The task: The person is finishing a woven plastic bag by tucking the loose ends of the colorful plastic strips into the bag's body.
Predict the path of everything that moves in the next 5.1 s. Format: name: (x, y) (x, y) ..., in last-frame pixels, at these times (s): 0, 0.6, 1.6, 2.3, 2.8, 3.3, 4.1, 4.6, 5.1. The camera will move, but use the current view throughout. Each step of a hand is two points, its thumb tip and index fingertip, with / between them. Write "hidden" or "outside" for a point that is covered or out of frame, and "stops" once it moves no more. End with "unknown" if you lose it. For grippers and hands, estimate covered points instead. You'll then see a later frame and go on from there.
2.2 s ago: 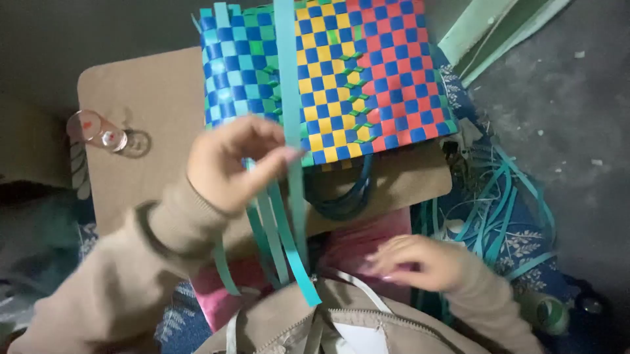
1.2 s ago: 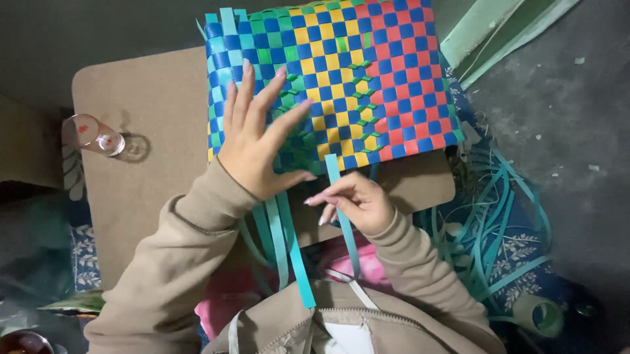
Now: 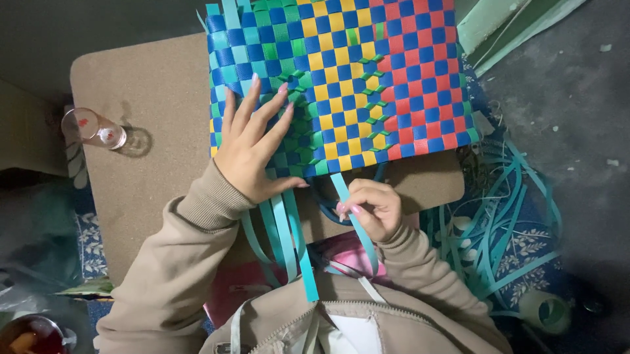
left hand: (314, 185)/(295, 108) (317, 189)/(309, 145) (315, 177)/(309, 131) (278, 154)/(251, 81) (277, 160)/(252, 84) (277, 160)/(252, 84) (276, 159)/(251, 85) stops
right hand: (351, 204)/(342, 212) (347, 206)/(339, 213) (346, 209)/(337, 216) (343, 213)/(335, 221) (342, 206)/(335, 218) (341, 205)/(332, 213) (338, 198)/(328, 193) (341, 208)/(343, 208) (344, 203)/(334, 203)

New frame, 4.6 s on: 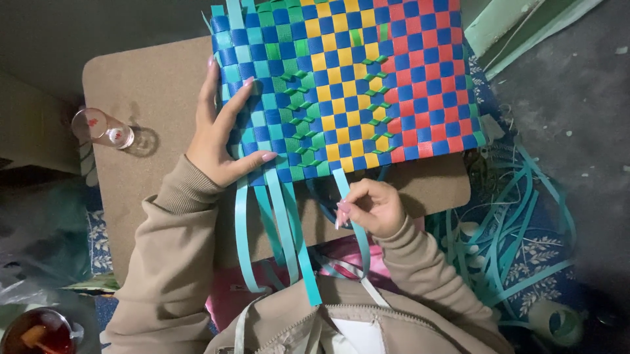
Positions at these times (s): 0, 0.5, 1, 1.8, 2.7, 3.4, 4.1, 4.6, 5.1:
right hand: (341, 207)/(342, 207) (343, 203)/(334, 202) (339, 202)/(333, 205) (341, 199)/(336, 206) (336, 188)/(329, 188) (338, 187)/(351, 179) (340, 186)/(328, 197) (338, 178)/(326, 189) (337, 177)/(323, 186)

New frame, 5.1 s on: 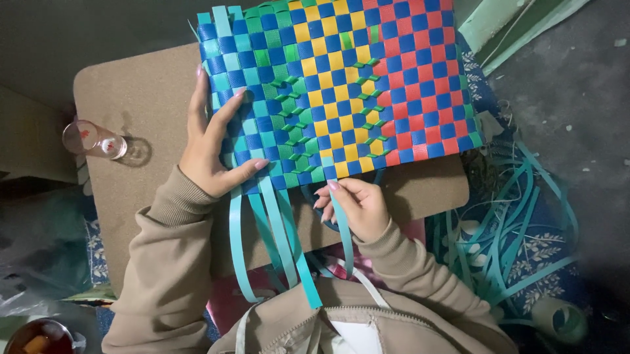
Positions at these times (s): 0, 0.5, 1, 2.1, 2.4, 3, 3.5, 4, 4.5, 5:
multicolored woven plastic bag: (335, 89) (333, 92) (332, 92) (333, 89) (333, 89) (334, 89) (341, 87) (344, 86) (346, 88) (350, 91)
light blue plastic strip: (343, 224) (340, 224) (339, 223) (338, 221) (338, 220) (338, 217) (336, 211) (338, 208) (333, 207) (333, 207)
left hand: (264, 165)/(242, 96) (263, 166)/(241, 98) (262, 166)/(240, 98) (264, 163)/(242, 94) (265, 163)/(243, 96) (264, 163)/(242, 95) (265, 162)/(245, 95) (266, 163)/(246, 95) (267, 167)/(247, 98) (259, 162)/(240, 111)
right hand: (331, 185)/(318, 194) (327, 191)/(318, 200) (328, 190)/(317, 200) (328, 190)/(328, 193) (328, 192)/(329, 198) (329, 187)/(324, 188) (328, 196)/(328, 202) (332, 193)/(328, 202) (354, 169)/(352, 143) (347, 156)/(340, 129)

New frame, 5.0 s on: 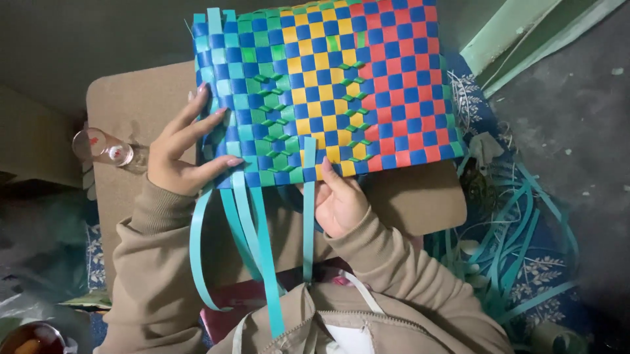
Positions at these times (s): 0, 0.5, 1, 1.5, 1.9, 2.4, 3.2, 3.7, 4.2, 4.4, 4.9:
multicolored woven plastic bag: (323, 92) (319, 85) (316, 85) (311, 82) (311, 82) (311, 82) (311, 82) (311, 82) (311, 82) (311, 82) (316, 92)
light blue plastic strip: (309, 212) (309, 212) (307, 206) (313, 195) (311, 186) (315, 195) (315, 194) (318, 200) (315, 201) (314, 204) (309, 206)
left hand: (239, 163)/(221, 111) (257, 172)/(254, 127) (314, 164)/(303, 135) (299, 137)/(282, 135) (292, 137)/(264, 104) (300, 147)/(284, 110) (307, 149)/(301, 148) (310, 163)/(316, 156) (308, 171)/(315, 157) (316, 183)/(311, 153) (303, 190)/(297, 165)
right hand: (330, 161)/(327, 136) (328, 157)/(329, 139) (332, 158)/(319, 150) (319, 215)/(321, 228) (331, 146)/(298, 141) (309, 160)/(303, 167) (331, 139)/(318, 138) (309, 173)/(305, 179) (355, 119)/(347, 78) (324, 75)/(317, 2) (316, 47)/(333, 11)

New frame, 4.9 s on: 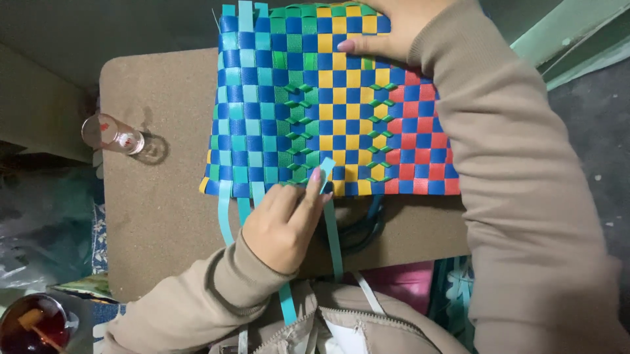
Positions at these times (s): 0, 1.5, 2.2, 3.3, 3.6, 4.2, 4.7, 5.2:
multicolored woven plastic bag: (346, 100) (348, 104) (349, 104) (351, 99) (362, 106) stops
light blue plastic strip: (331, 218) (326, 229) (325, 228) (319, 231) (321, 237) (321, 237) (323, 254) (323, 247)
left hand: (323, 198)/(321, 174) (322, 175)/(318, 179) (316, 174)/(317, 170) (321, 167)/(305, 170) (325, 165)/(308, 185) (323, 171)/(309, 187) (320, 163)/(309, 181) (316, 175)/(310, 162)
right hand: (344, 46)/(363, 5) (346, 45)/(375, 39) (346, 47)/(387, 31) (342, 19)/(377, 10) (347, 39)/(382, 27) (345, 40)/(385, 23) (347, 40)/(386, 25) (345, 41)/(387, 30)

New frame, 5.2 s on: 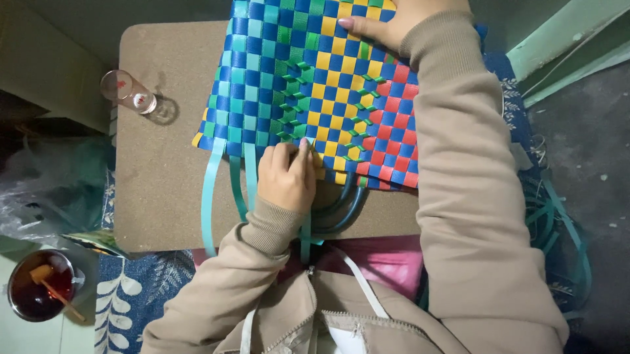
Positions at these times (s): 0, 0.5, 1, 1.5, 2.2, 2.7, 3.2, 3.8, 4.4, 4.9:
light blue plastic strip: (307, 221) (306, 217) (306, 210) (304, 209) (304, 217) (303, 222) (304, 202) (304, 203) (303, 209) (303, 197)
left hand: (308, 151)/(304, 139) (309, 144)/(303, 147) (333, 148)/(291, 151) (310, 148)/(299, 147) (316, 160)/(308, 158) (322, 151)/(317, 142) (307, 140)/(292, 157) (311, 146)/(306, 155) (311, 137)/(304, 145) (308, 140)/(300, 156)
right hand: (348, 25)/(392, 19) (348, 26)/(390, 17) (348, 27)/(390, 17) (346, 28)/(390, 12) (346, 27)/(390, 17) (346, 25)/(392, 16) (345, 26)/(393, 13) (348, 25)/(387, 5) (347, 26)/(392, 9) (348, 26)/(398, 5)

